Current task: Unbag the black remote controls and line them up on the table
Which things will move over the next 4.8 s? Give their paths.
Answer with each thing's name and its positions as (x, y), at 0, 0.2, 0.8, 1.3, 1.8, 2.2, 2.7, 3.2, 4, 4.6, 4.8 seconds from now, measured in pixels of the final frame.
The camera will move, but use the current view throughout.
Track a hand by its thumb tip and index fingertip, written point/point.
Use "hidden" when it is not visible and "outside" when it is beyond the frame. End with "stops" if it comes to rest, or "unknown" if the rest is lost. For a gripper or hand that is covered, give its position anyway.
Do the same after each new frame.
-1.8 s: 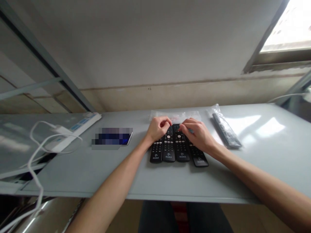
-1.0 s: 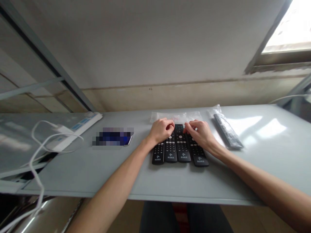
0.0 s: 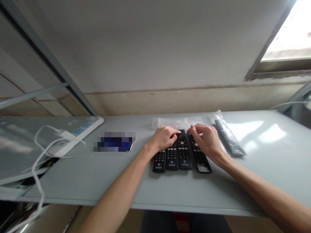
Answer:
black remote control: (199, 154) (197, 151) (194, 149) (194, 151) stops
clear plastic sleeve bag: (174, 123) (174, 123) (174, 123) (174, 123) (176, 122) (173, 116) (177, 120) (178, 124) (177, 125) (186, 122) (182, 115)
left hand: (175, 135)/(182, 134) (176, 136)/(182, 135) (176, 137)/(182, 135) (176, 137)/(183, 135) (177, 136)/(183, 134) (177, 130)/(185, 124) (171, 126)/(182, 111) (166, 127)/(180, 114) (171, 124)/(172, 128) (170, 122)/(172, 116) (165, 119)/(167, 113)
right hand: (191, 126)/(190, 136) (191, 125)/(186, 130) (188, 124)/(183, 123) (187, 130)/(180, 128) (187, 130)/(181, 127) (192, 123)/(187, 113) (188, 131)/(181, 117) (193, 126)/(186, 120) (194, 125)/(188, 125) (206, 118)/(201, 111) (202, 119)/(207, 105)

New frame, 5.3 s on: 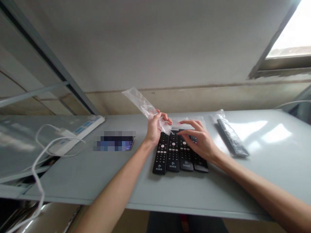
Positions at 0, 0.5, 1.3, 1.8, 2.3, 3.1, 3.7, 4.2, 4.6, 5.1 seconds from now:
clear plastic sleeve bag: (147, 109) (155, 111) (170, 119) (177, 124) (170, 126) (168, 127) (166, 127) (164, 127) (161, 125) (160, 128)
left hand: (163, 113)/(160, 112) (165, 111)/(164, 110) (161, 115)/(145, 104) (175, 121)/(174, 112) (176, 128)/(187, 118) (178, 131)/(184, 124) (180, 129)/(181, 129) (178, 131)/(180, 129) (180, 133)/(182, 131) (181, 135)/(181, 133)
right hand: (184, 135)/(178, 137) (179, 142)/(169, 130) (190, 125)/(193, 115) (189, 127)/(192, 121) (188, 130)/(191, 124) (185, 133)/(183, 137) (184, 133)/(184, 139) (187, 138)/(175, 137) (185, 140)/(170, 141) (186, 139)/(174, 140)

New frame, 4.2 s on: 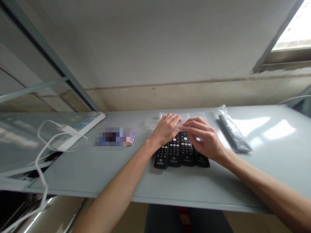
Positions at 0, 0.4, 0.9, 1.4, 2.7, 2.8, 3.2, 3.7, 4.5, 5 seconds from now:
black remote in a plastic bag: (234, 132) (234, 132) (234, 132) (227, 126) (242, 129) (232, 129) (240, 134) (235, 130) (242, 107) (239, 139)
clear plastic sleeve bag: (164, 122) (162, 121) (160, 123) (158, 125) (159, 126) stops
left hand: (179, 126)/(181, 124) (181, 128)/(183, 127) (181, 130)/(181, 129) (180, 130)/(181, 130) (180, 131)/(182, 130) (180, 131)/(183, 129) (180, 130)/(183, 130) stops
right hand: (188, 133)/(176, 132) (186, 135)/(171, 136) (187, 134)/(174, 135) (217, 132)/(218, 112) (239, 107)/(237, 106) (236, 106)/(235, 105) (230, 108)/(235, 109) (242, 104)/(245, 107) (262, 113)/(271, 118) (253, 151)/(259, 152)

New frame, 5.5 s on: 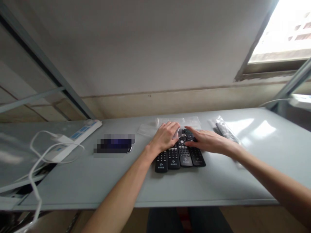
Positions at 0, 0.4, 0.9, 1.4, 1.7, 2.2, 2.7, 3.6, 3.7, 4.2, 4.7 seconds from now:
black remote control: (195, 149) (206, 138) (205, 125) (199, 122) (197, 125) (191, 119) (192, 118) (190, 124) (190, 124) (180, 134) (193, 122)
clear plastic sleeve bag: (156, 131) (157, 132) (157, 131) (153, 129) (150, 128) (149, 129) (149, 130) (150, 129) (150, 129) (155, 131) (165, 126)
left hand: (177, 134)/(180, 131) (178, 135)/(181, 132) (177, 133)/(180, 130) (172, 128)/(175, 125) (169, 127)/(171, 126) (167, 126)/(170, 125) (168, 127)/(170, 125) (174, 132)/(174, 128) (174, 132)/(175, 127) (182, 137)/(182, 130) (179, 131)/(179, 118)
right hand: (187, 143)/(187, 130) (197, 137)/(190, 118) (197, 120)/(201, 110) (196, 124)/(194, 118) (194, 122)/(195, 126) (198, 118)/(198, 122) (206, 112)/(208, 118) (202, 116)/(201, 117) (202, 116)/(202, 117) (185, 135)/(184, 126) (207, 115)/(213, 115)

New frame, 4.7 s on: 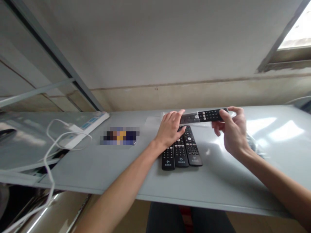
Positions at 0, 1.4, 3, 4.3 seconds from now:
black remote control: (202, 116) (183, 121) hidden (231, 136)
clear plastic sleeve bag: (171, 120) (193, 114) hidden (229, 132)
left hand: (186, 127)/(186, 112) (181, 126)/(185, 115) (184, 130)/(187, 130) (182, 128)/(184, 131)
right hand: (220, 109)/(227, 110) (217, 111)/(217, 105) unknown

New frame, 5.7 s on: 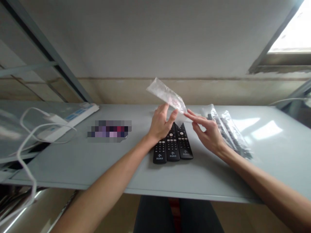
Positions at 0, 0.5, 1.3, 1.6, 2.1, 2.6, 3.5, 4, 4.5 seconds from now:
clear plastic sleeve bag: (168, 96) (167, 116) (168, 119) (164, 118) (163, 120) (157, 123) (158, 122) (160, 123) (161, 121)
left hand: (177, 110)/(175, 100) (166, 111)/(178, 101) (177, 120)/(180, 118) (172, 116)/(174, 118) (174, 121)/(181, 119) (177, 125)/(182, 118) (181, 123)/(183, 121) (181, 124)/(180, 125) (183, 124)/(185, 121)
right hand: (193, 124)/(183, 113) (184, 132)/(186, 107) (191, 122)/(187, 115) (192, 124)/(185, 121) (187, 125)/(185, 124) (186, 128)/(179, 125) (191, 126)/(180, 122) (188, 128)/(178, 127) (187, 126)/(184, 126)

